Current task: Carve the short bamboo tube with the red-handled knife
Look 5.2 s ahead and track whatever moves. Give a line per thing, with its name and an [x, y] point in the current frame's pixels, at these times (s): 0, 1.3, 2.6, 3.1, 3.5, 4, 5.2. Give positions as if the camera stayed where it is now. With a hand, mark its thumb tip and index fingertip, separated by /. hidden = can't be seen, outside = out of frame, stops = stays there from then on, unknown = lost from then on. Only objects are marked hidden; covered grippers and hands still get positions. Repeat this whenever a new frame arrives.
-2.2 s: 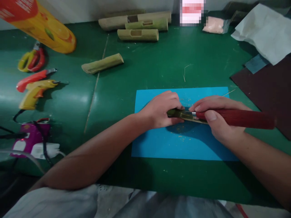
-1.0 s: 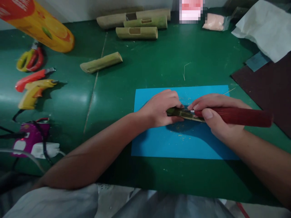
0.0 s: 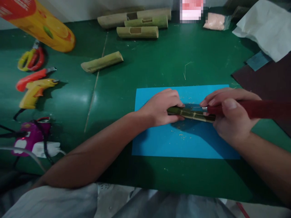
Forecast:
red-handled carving knife: [243, 110] [227, 120] [238, 116] [224, 115] [225, 118] [242, 117] [225, 120]
right hand: [224, 101]/[210, 109] [201, 110]/[200, 116] [206, 109]/[200, 114] [193, 110]/[191, 114] [192, 113]/[191, 117] [212, 103]/[204, 111] [194, 113]/[195, 119]

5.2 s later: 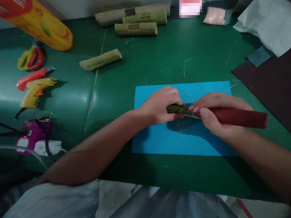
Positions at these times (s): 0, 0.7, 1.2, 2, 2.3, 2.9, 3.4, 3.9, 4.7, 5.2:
red-handled carving knife: [225, 116] [225, 110] [224, 111] [226, 110] [224, 111] [226, 112] [227, 109] [228, 109] [224, 114] [225, 114]
right hand: [194, 109]/[195, 115] [193, 107]/[190, 109] [192, 107]/[190, 111] [194, 106]/[191, 108] [193, 105]/[191, 110] [195, 107]/[192, 111] [196, 104]/[194, 107] [196, 104]/[194, 109] [193, 109]/[197, 116] unknown

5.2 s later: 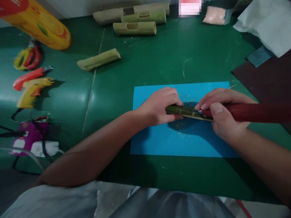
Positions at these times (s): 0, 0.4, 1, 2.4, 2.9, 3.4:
red-handled carving knife: [224, 115] [225, 116] [227, 116] hidden hidden [232, 115]

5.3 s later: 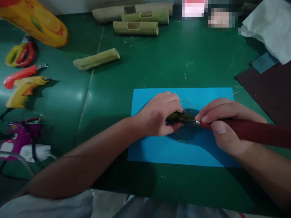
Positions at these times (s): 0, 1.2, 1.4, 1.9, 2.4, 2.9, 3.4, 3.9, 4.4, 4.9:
red-handled carving knife: [240, 130] [205, 168] [201, 163] [195, 155] [197, 157] [234, 131] [228, 123] [234, 133] [236, 141] [241, 144]
right hand: [208, 124]/[207, 127] [184, 165]/[177, 170] [184, 165]/[180, 172] [184, 161]/[180, 169] [186, 161]/[176, 169] [194, 122]/[197, 120] [192, 119]/[195, 119] [197, 123]/[197, 128] [193, 136]/[195, 134] [213, 160]/[199, 134]

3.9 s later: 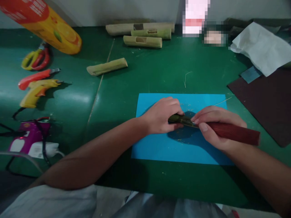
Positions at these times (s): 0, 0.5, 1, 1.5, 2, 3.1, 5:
red-handled carving knife: [223, 131] [224, 136] [227, 137] [237, 136] [249, 135] [198, 166] hidden
left hand: [182, 125]/[180, 118] [182, 125]/[182, 118] [183, 125]/[184, 117] [183, 125]/[184, 117] [182, 125]/[184, 116] [195, 140]/[203, 139] [168, 97]/[165, 103]
right hand: [194, 123]/[194, 127] [191, 133]/[192, 131] [206, 150]/[196, 131] unknown

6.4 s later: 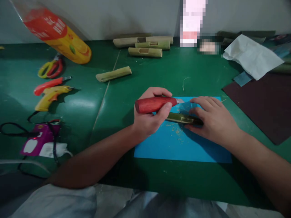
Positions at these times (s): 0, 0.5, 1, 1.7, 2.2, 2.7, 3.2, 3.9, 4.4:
red-handled carving knife: [158, 104] [158, 96] [155, 102] [152, 104] [157, 101] [150, 105] [158, 106] [163, 112] [171, 110]
short dark green bamboo tube: [181, 119] [179, 117] [179, 118] [179, 117] [179, 118] [179, 118] [180, 119] [184, 120] [186, 122]
left hand: [174, 102]/[170, 98] [126, 74]/[172, 91] [119, 89]/[169, 95] [131, 103]/[167, 92] [162, 100]/[171, 88] [172, 99]/[168, 98] [181, 102]/[177, 107] [184, 111]/[181, 117] [183, 112]/[181, 116]
right hand: [186, 121]/[189, 115] [185, 121]/[188, 117] [185, 121]/[187, 116] [185, 122]/[187, 118] [184, 122]/[186, 118] [183, 123]/[186, 118] [182, 123]/[184, 117] [179, 121]/[182, 117] [180, 119]/[184, 119]

